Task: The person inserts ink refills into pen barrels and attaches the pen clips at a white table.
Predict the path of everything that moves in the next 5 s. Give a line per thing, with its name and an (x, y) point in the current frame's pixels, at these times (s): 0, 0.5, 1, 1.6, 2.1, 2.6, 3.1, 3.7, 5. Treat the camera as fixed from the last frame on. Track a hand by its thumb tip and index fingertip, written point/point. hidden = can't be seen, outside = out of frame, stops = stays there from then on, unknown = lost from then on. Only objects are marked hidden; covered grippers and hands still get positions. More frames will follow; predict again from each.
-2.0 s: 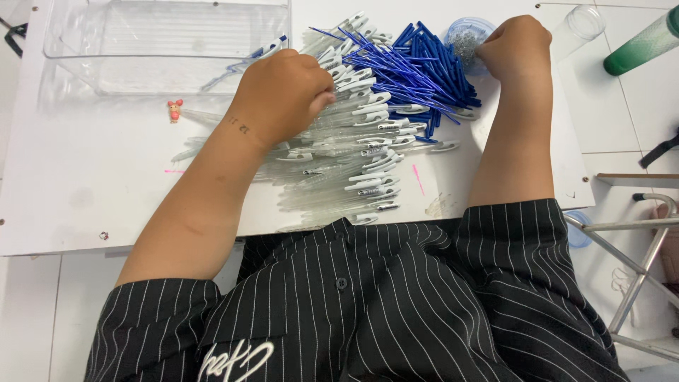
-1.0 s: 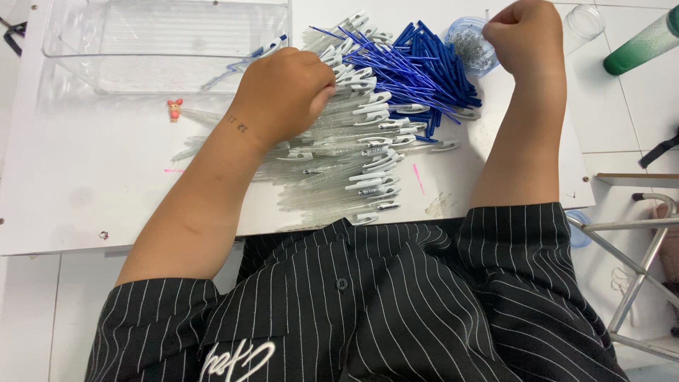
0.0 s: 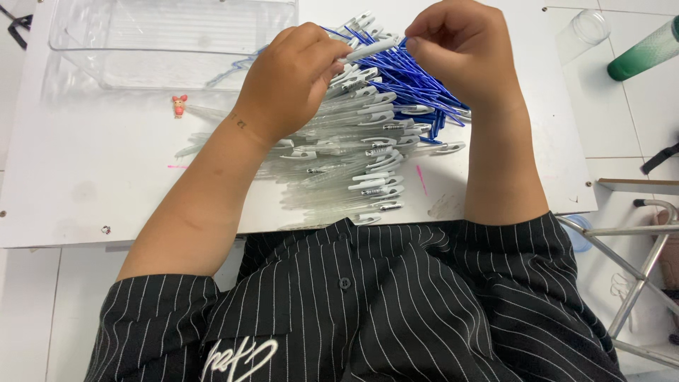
clear pen barrel with white clip: (353, 54) (355, 60) (345, 42) (341, 38) (341, 38) (345, 47) (354, 65) (347, 55) (350, 56)
thin blue ink refill: hidden hidden hidden (423, 9) (425, 11) (424, 21) hidden hidden (343, 65)
left hand: (337, 64)/(348, 55) (339, 69)/(350, 62) (334, 54)/(342, 54) (331, 51)/(337, 49) (330, 52)/(338, 46) (334, 59)/(341, 50) (340, 73)/(350, 70) (333, 67)/(342, 59) (357, 80)/(328, 93)
right hand: (411, 42)/(408, 38) (395, 43)/(393, 42) (402, 70)/(398, 64) (466, 2)/(460, 8) outside/(467, 11) (469, 5)/(467, 21) (430, 30)/(424, 34) (452, 66)/(458, 67) (392, 31)/(389, 23)

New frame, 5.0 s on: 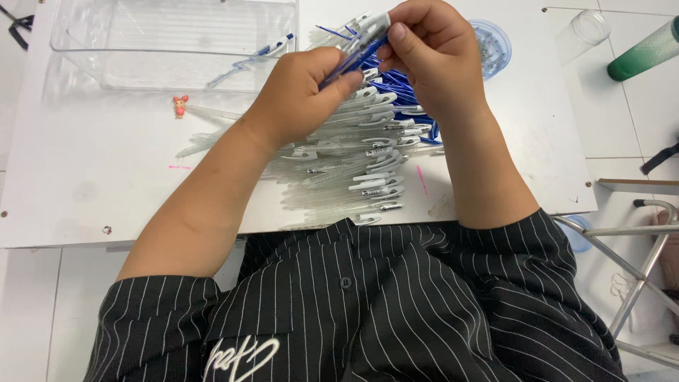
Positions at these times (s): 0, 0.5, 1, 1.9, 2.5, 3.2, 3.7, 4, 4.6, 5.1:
clear pen barrel with white clip: (350, 55) (328, 36) (349, 54) (348, 61) (349, 59) (354, 56) (349, 46) (309, 44) (247, 42) (247, 42)
thin blue ink refill: (344, 64) (321, 50) (340, 66) (339, 69) (336, 69) hidden hidden hidden hidden hidden
dark blue pen plunger: hidden (357, 64) (353, 89) (416, 25) (411, 24) (390, 41) (388, 32) hidden hidden hidden
left hand: (357, 79)/(329, 92) (341, 64)/(341, 64) (360, 85)/(330, 95) (359, 79)/(315, 96) (354, 83)/(359, 44) (346, 72)/(347, 75) (339, 58)/(348, 51) (229, 5)/(229, 7) (340, 89)/(324, 89) (330, 88)/(322, 95)
right hand: (393, 30)/(390, 22) (373, 74)/(371, 68) (373, 66)/(364, 55) outside/(443, 7) (427, 4)/(422, 19) (402, 25)/(400, 27) (405, 17)/(397, 23) (459, 5)/(454, 3) (504, 19)/(512, 35) (480, 36)/(481, 41)

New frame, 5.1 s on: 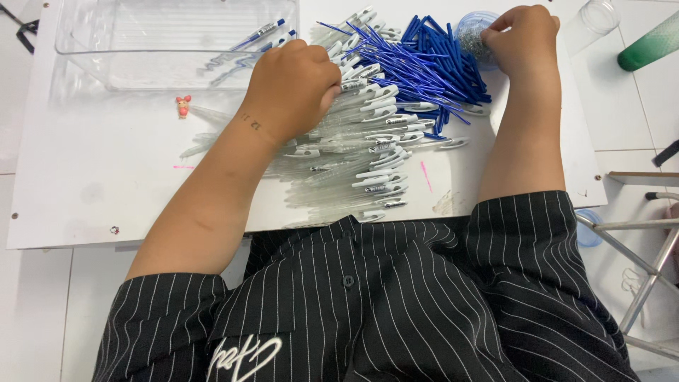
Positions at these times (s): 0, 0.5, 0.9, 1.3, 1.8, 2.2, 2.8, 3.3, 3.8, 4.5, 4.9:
clear pen barrel with white clip: hidden hidden hidden hidden (352, 67) (354, 65) (343, 53) (345, 57) (338, 43) (347, 73) (341, 59)
thin blue ink refill: hidden hidden hidden hidden hidden hidden hidden (392, 22) (424, 26) hidden hidden
left hand: (333, 85)/(325, 92) (335, 89)/(330, 91) (337, 92)/(324, 94) (327, 90)/(336, 96) (340, 74)/(348, 67) (344, 71)/(351, 65) (343, 58)/(354, 38) (346, 63)/(355, 40) (335, 52)/(344, 51) (349, 79)/(357, 69) (343, 64)/(353, 55)
right hand: (485, 29)/(487, 34) (490, 3)/outside (404, 31)/(409, 35) (381, 48)/(388, 49) (389, 31)/(394, 36) (388, 31)/(391, 34) (403, 56)/(405, 42) (409, 33)/(402, 27) (444, 29)/(429, 25) (409, 59)/(398, 57) (454, 21)/(456, 31)

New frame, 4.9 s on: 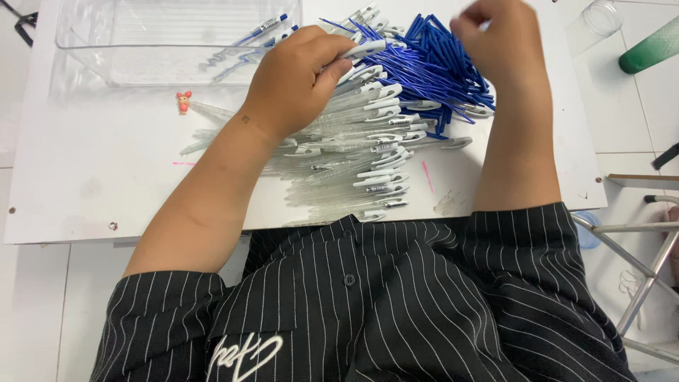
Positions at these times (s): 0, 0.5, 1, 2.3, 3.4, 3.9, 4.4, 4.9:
clear pen barrel with white clip: (344, 56) (345, 61) (344, 57) (336, 31) (345, 57) stops
dark blue pen plunger: hidden hidden (408, 20) (421, 17) (407, 34) (394, 48) hidden hidden
left hand: (345, 62)/(355, 53) (347, 68)/(358, 59) (348, 62)/(355, 67) (338, 45)/(349, 31) (343, 66)/(352, 61) (344, 73)/(360, 66) (343, 72)/(343, 82) (345, 75)/(348, 78)
right hand: (457, 19)/(459, 30) (452, 16)/(452, 31) (428, 22)/(426, 11) (422, 21)/(407, 13) (402, 34)/(400, 33) (383, 57)/(375, 36) (387, 50)/(387, 49) (386, 38)/(392, 62)

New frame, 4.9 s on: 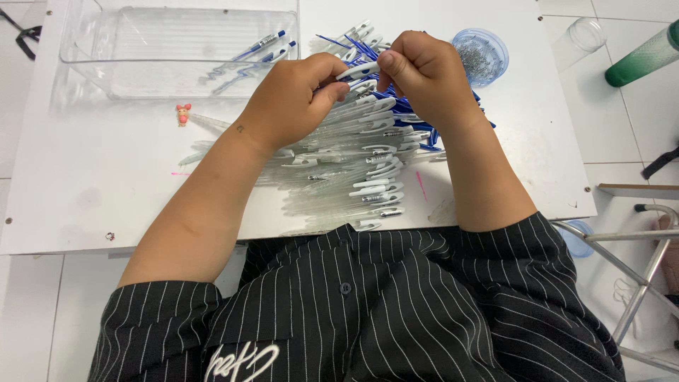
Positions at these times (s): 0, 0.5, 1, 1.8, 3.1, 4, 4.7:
clear pen barrel with white clip: (342, 75) (344, 78) (231, 18) (243, 44) stops
left hand: (342, 88)/(345, 92) (346, 92)/(348, 91) (231, 26)/(231, 34) (340, 109)/(335, 111) (338, 80)/(343, 84) (336, 78)/(336, 87) (335, 82)/(336, 88)
right hand: (382, 55)/(388, 77) (382, 43)/(387, 96) (479, 13)/(484, 43) (481, 56)/(477, 60) (479, 40)/(487, 54) (476, 37)/(482, 56) (497, 57)/(487, 43)

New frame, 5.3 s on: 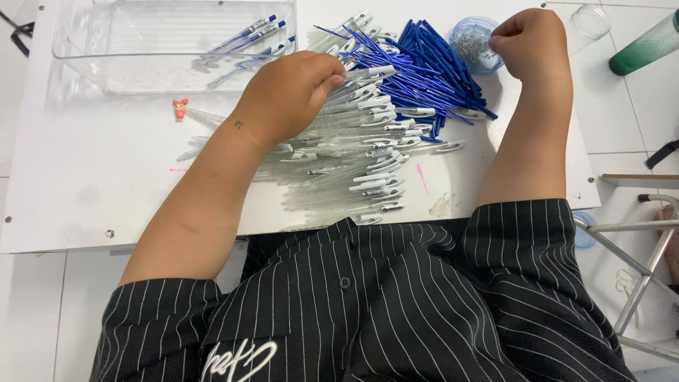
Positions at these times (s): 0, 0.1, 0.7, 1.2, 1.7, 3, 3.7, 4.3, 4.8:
clear pen barrel with white clip: (349, 75) (349, 75) (349, 73) (349, 78) (348, 76) (354, 64) (351, 67) (354, 66) (337, 30)
left hand: (334, 77)/(336, 86) (335, 77)/(337, 84) (335, 76)/(335, 86) (334, 80)/(334, 87) (333, 78)/(334, 85) (341, 75)/(352, 77) (339, 73)/(343, 83) (341, 73)/(350, 81) (328, 50)/(339, 47)
right hand: (496, 42)/(490, 42) (494, 34)/(495, 39) (507, 21)/(510, 43) (494, 48)/(488, 45) (493, 50)/(492, 47) (410, 44)/(404, 45) (402, 52)/(401, 58) (386, 43)/(394, 45) (419, 32)/(417, 47)

